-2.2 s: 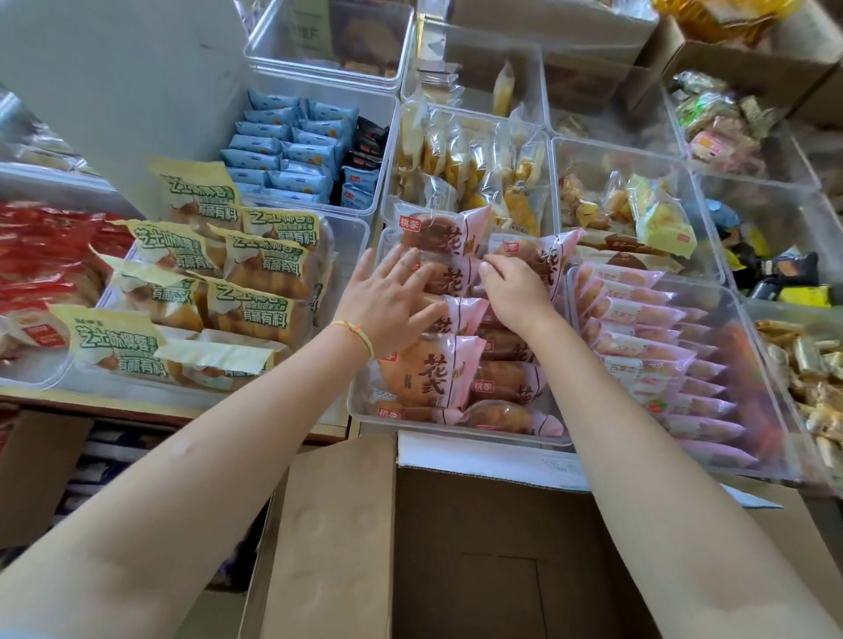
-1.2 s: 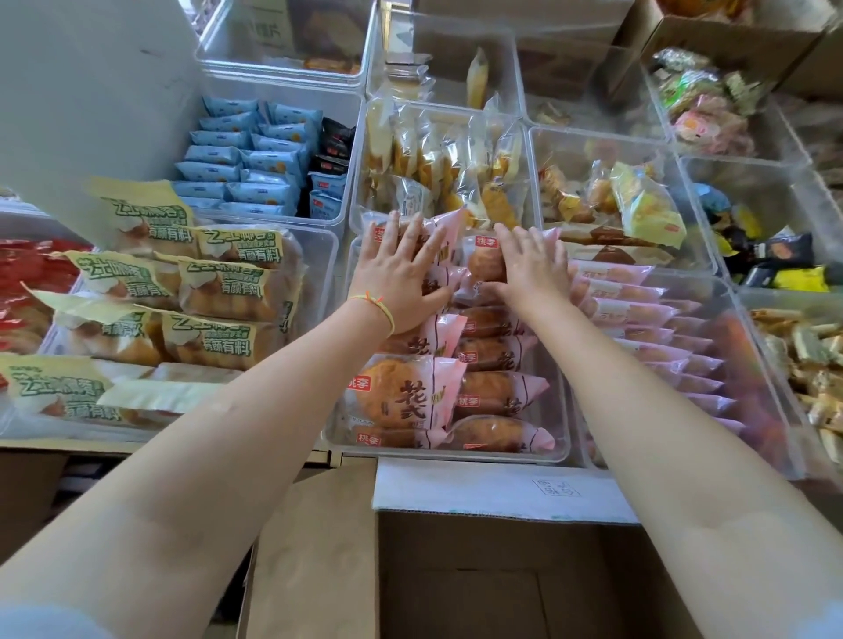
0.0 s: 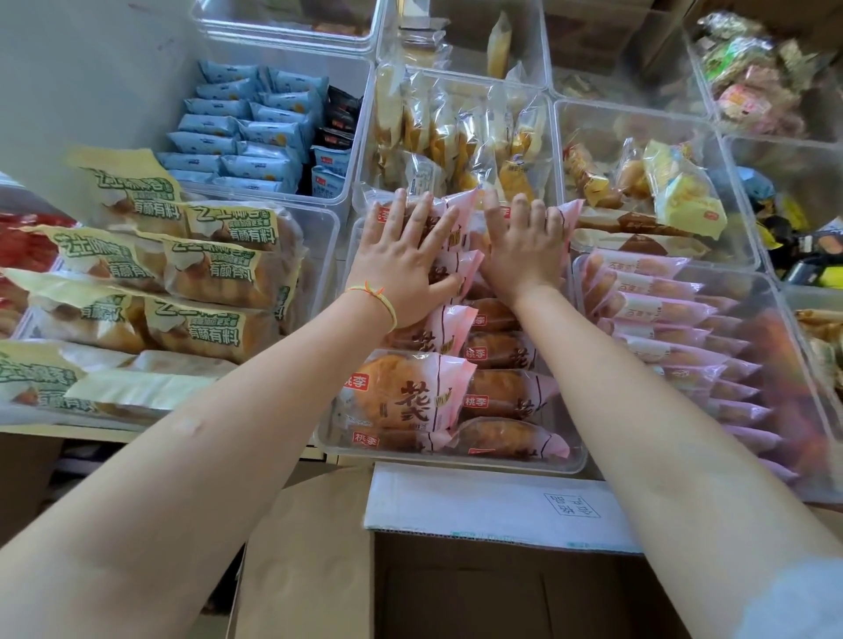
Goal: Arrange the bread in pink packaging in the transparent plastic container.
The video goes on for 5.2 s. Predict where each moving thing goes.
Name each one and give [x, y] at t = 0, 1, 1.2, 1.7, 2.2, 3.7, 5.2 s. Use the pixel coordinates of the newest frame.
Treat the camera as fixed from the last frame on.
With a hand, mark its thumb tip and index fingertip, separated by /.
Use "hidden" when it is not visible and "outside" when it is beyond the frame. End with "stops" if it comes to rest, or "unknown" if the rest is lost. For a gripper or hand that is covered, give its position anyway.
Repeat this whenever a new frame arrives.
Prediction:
bread in pink packaging: [407, 393] [411, 395] [476, 363] [519, 285] [525, 291] [527, 302] [527, 302]
bread in pink packaging: [421, 329] [421, 329] [421, 329] [421, 329] [421, 329] [402, 335] [406, 335]
left hand: [464, 268]/[453, 203] [412, 309]/[412, 315] [391, 276]/[404, 294] [482, 360]/[468, 261] [471, 310]/[461, 265] [344, 300]/[349, 313] [507, 343]/[506, 308]
right hand: [482, 232]/[498, 205] [421, 388]/[428, 362] [510, 328]/[512, 324] [566, 254]/[571, 246] [483, 285]/[506, 257] [455, 300]/[460, 319] [583, 266]/[575, 243]

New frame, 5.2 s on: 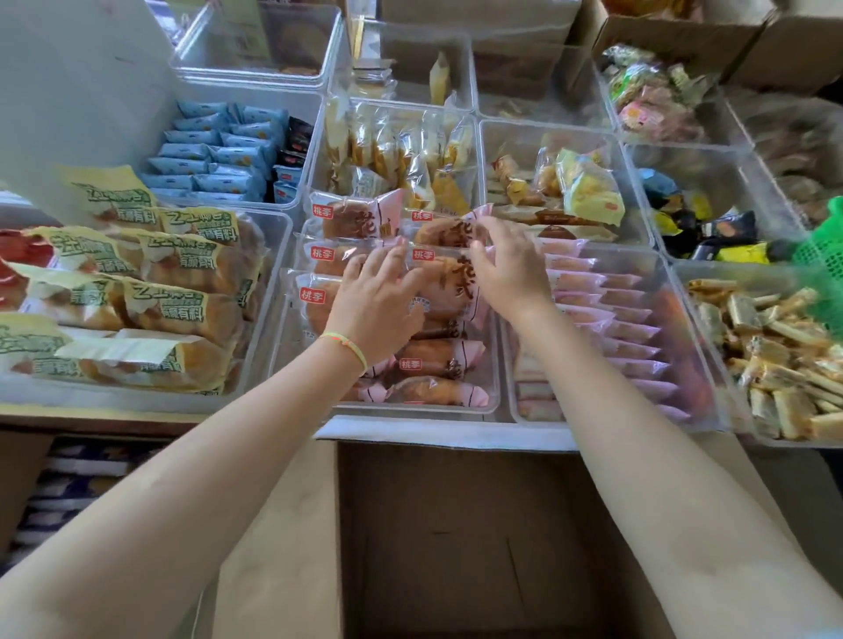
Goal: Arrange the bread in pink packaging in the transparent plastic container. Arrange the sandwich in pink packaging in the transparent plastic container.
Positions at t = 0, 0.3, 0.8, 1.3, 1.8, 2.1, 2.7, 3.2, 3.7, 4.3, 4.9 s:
sandwich in pink packaging: [560, 349] [560, 349] [560, 349] [552, 356] [566, 342] [558, 343] [552, 349] [552, 355] [567, 335] [562, 327] [558, 334]
left hand: [419, 304]/[421, 278] [435, 326]/[420, 344] [503, 393]/[483, 403] [532, 351]/[541, 299] [561, 363]/[556, 295] [554, 360]/[555, 288] [563, 344]/[550, 294] [562, 339]/[518, 282] [557, 323]/[555, 264] [560, 348]/[569, 273] [563, 347]/[570, 279]
right hand: [479, 240]/[476, 224] [523, 318]/[516, 337] [622, 392]/[603, 386] [578, 347]/[601, 339] [596, 347]/[613, 352] [580, 347]/[591, 342] [586, 396]/[588, 390] [571, 347]/[585, 310] [586, 341]/[604, 303] [561, 344]/[592, 292] [555, 356]/[588, 318]

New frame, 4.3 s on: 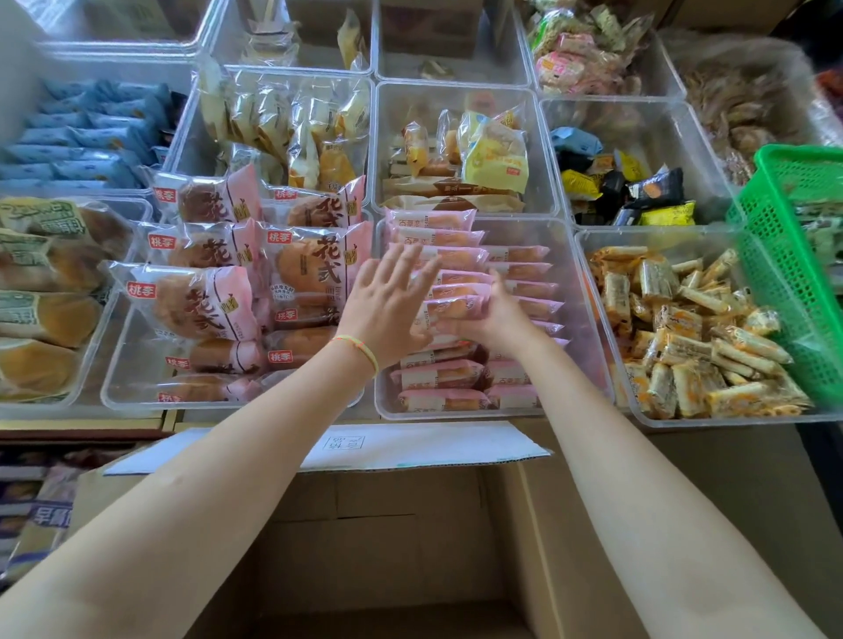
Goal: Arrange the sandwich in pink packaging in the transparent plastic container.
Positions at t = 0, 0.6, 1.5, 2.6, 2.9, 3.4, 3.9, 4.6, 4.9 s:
sandwich in pink packaging: [445, 307] [444, 315] [443, 322] [432, 322] stops
left hand: [435, 330]/[435, 248] [442, 329]/[442, 254] [456, 317]/[474, 260] [392, 363]/[398, 365] [394, 359]/[397, 365] [390, 362]/[395, 362] [443, 367]/[434, 370] [469, 366]/[481, 304] [461, 360]/[475, 307]
right hand: [432, 326]/[481, 267] [430, 339]/[477, 296] [506, 273]/[507, 251] [486, 383]/[478, 388] [472, 375]/[480, 381] [487, 374]/[483, 377] [530, 351]/[522, 343] [494, 354]/[481, 346] [503, 346]/[493, 347]

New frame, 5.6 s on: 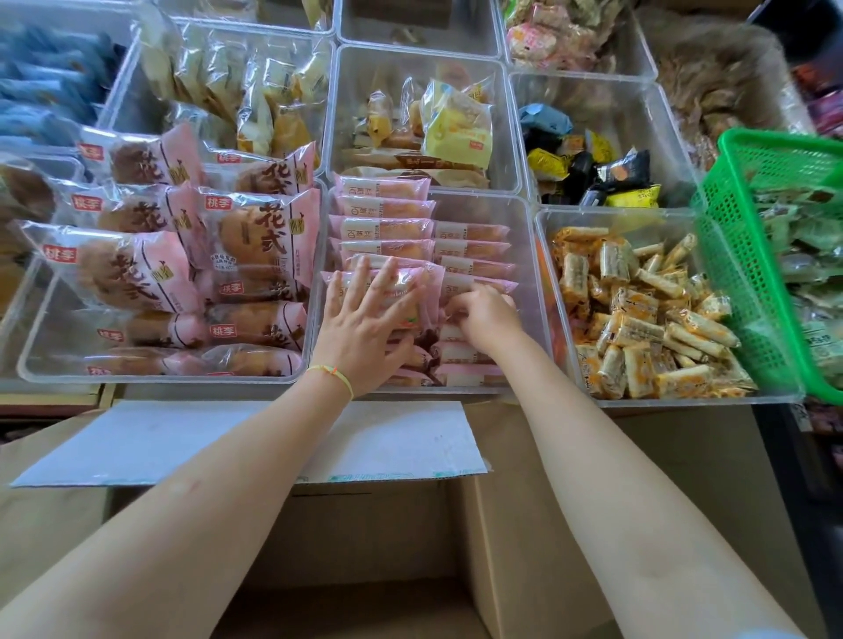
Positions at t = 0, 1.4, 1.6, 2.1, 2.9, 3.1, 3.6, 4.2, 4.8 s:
right hand: [459, 310]/[441, 312] [488, 298]/[467, 269] [492, 297]/[475, 275] [449, 280]/[444, 259] [456, 255]/[458, 259] [456, 261]/[453, 233] [458, 243]/[459, 228] [453, 348]/[473, 345] [466, 272]/[474, 247]

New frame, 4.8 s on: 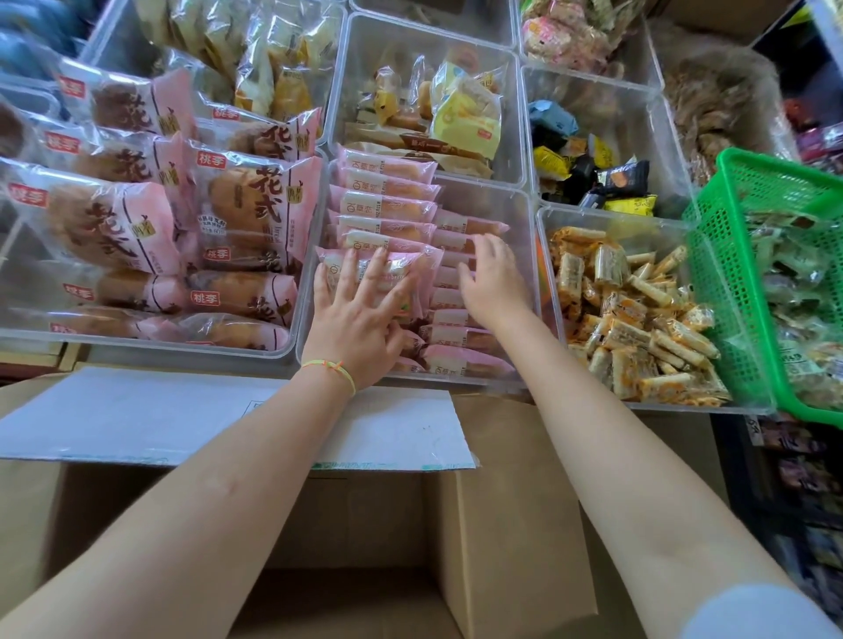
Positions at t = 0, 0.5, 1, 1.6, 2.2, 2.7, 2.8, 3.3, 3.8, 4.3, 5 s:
left hand: [400, 320]/[413, 266] [401, 322]/[412, 268] [398, 321]/[413, 266] [307, 316]/[307, 318] [324, 307]/[331, 325] [316, 310]/[333, 321] [319, 299]/[335, 304] [329, 317]/[336, 325] [338, 318]/[337, 322] [331, 260]/[338, 241] [316, 249]/[326, 246]
right hand: [465, 261]/[474, 238] [448, 246]/[460, 217] [441, 336]/[469, 287] [413, 336]/[415, 337] [420, 334]/[417, 339] [424, 321]/[415, 326] [420, 329]/[415, 334] [419, 344]/[418, 348] [418, 325]/[423, 332] [384, 270]/[414, 256] [410, 270]/[427, 264]

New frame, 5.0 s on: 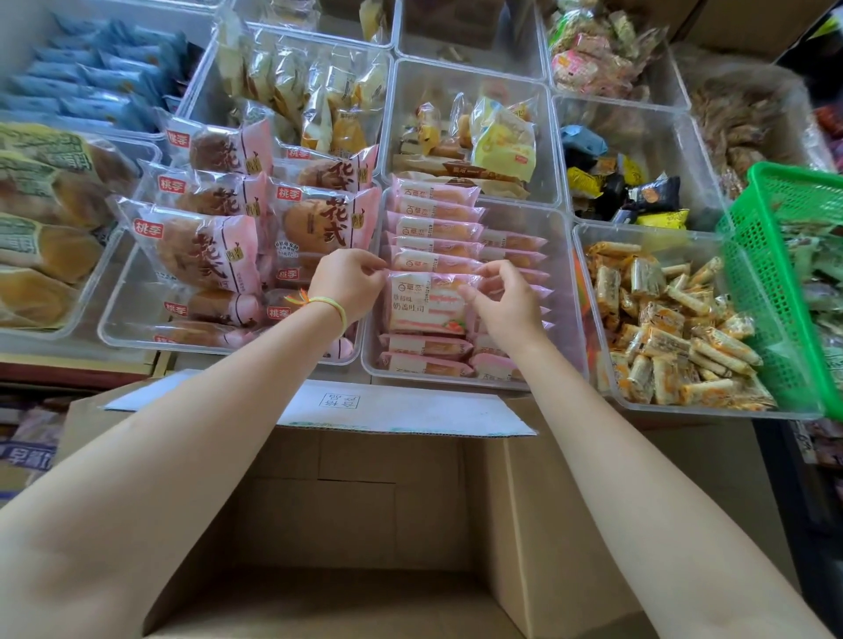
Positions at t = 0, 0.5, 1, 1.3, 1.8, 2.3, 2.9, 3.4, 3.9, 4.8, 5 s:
left hand: [377, 268]/[385, 265] [368, 269]/[380, 269] [420, 307]/[442, 249] [409, 301]/[443, 240] [405, 307]/[447, 253] [411, 307]/[444, 251] [437, 311]/[448, 257] [450, 313]/[463, 259] [445, 308]/[450, 246] [435, 299]/[439, 233] [439, 300]/[444, 232]
right hand: [461, 285]/[476, 279] [466, 293]/[486, 287] [455, 322]/[467, 311] [474, 308]/[473, 303] [461, 331]/[457, 318] [451, 331]/[454, 319] [457, 314]/[480, 303] [465, 279]/[487, 268] [475, 285]/[477, 281] [471, 212]/[451, 224] [487, 206]/[472, 228]

